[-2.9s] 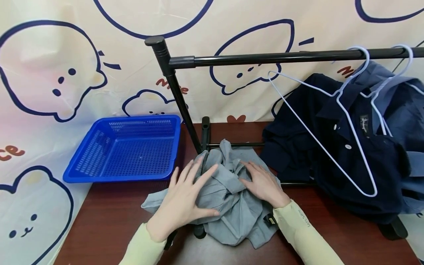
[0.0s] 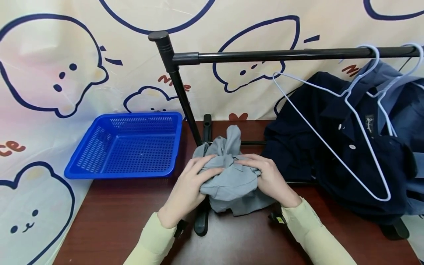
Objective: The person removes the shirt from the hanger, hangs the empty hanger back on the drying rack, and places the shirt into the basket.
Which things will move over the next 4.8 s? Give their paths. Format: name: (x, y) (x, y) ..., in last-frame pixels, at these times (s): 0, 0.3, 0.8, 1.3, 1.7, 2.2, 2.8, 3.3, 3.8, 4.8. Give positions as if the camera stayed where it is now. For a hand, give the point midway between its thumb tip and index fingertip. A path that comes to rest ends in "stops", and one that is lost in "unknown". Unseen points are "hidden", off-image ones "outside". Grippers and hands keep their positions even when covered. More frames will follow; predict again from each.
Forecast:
light gray shirt: (230, 177) (208, 165) (146, 144) (118, 133) (126, 143) (130, 150) (131, 150) (135, 150) (141, 150) (125, 155)
left hand: (208, 176) (194, 165) (131, 145) (100, 126) (105, 133) (110, 140) (129, 154) (135, 153) (140, 152) (146, 100)
right hand: (234, 168) (218, 160) (165, 152) (136, 134) (141, 142) (145, 157) (153, 168) (160, 166) (164, 163) (176, 161)

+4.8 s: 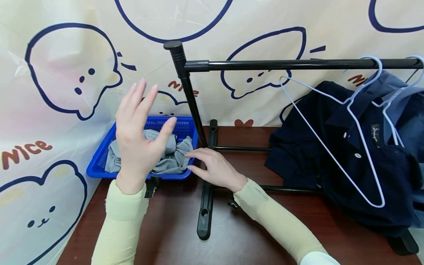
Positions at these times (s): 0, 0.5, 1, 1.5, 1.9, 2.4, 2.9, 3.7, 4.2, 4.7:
left hand: (160, 103) (221, 87) (267, 80) (271, 68) (269, 62) stops
right hand: (183, 162) (197, 161) (214, 155) (234, 154) (254, 154) (283, 153) (312, 149) (356, 144) (407, 144) (420, 165)

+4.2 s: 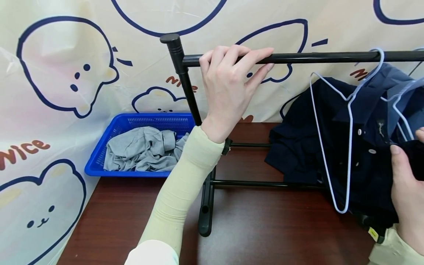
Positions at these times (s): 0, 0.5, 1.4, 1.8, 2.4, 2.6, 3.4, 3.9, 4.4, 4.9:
dark navy shirt: (354, 152) (356, 152) (337, 147) (338, 148) (357, 136) (357, 139) (326, 160) (316, 157) (308, 153) (285, 155)
light blue wire hanger: (401, 116) (400, 116) (383, 116) (385, 117) (401, 131) (403, 133) (354, 143) (329, 144) (321, 143) (301, 147)
right hand: (411, 140) (422, 161) (376, 143) (379, 142) (416, 157) (419, 167) (358, 163) (330, 155) (321, 151) (300, 155)

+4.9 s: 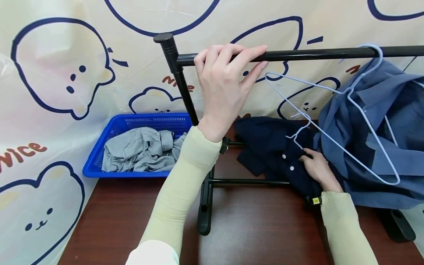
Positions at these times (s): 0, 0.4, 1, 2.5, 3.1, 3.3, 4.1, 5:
dark navy shirt: (282, 153) (258, 162) (252, 164) (239, 164) (227, 183) (226, 183) (231, 185) (236, 185)
light blue wire hanger: (297, 144) (268, 150) (259, 149) (269, 144) (250, 160) (250, 163) (243, 166) (232, 159)
left hand: (264, 53) (263, 53) (259, 71) (222, 163) (201, 177) (194, 170) (212, 170) (199, 159)
right hand: (298, 152) (269, 161) (260, 156) (265, 160) (246, 171) (247, 171) (245, 168) (279, 173)

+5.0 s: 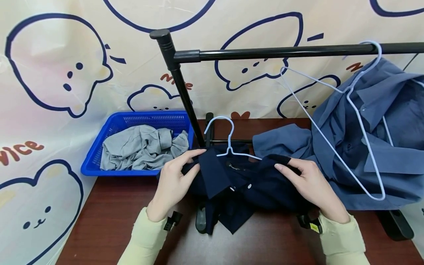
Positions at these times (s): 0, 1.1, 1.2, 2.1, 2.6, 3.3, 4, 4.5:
dark navy shirt: (235, 184) (232, 187) (231, 187) (227, 185) (222, 185) (222, 190) (224, 195) (224, 195)
light blue wire hanger: (231, 158) (215, 161) (214, 161) (201, 148) (208, 148) (214, 158) (222, 167) (224, 167)
left hand: (198, 158) (215, 159) (213, 159) (187, 147) (193, 147) (201, 159) (212, 162) (213, 163)
right hand: (278, 172) (264, 174) (267, 175) (269, 168) (240, 166) (246, 167) (261, 169) (263, 171)

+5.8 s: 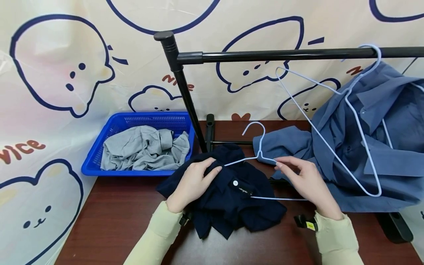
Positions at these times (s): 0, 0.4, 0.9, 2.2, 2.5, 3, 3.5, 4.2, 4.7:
light blue wire hanger: (260, 172) (266, 178) (272, 179) (298, 180) (312, 169) (323, 163) (328, 157) (341, 148) (350, 138)
left hand: (216, 168) (221, 173) (218, 174) (210, 171) (208, 167) (215, 154) (227, 130) (235, 62) (244, 56)
right hand: (272, 162) (261, 163) (267, 166) (301, 167) (318, 160) (333, 148) (337, 146) (344, 137) (355, 125)

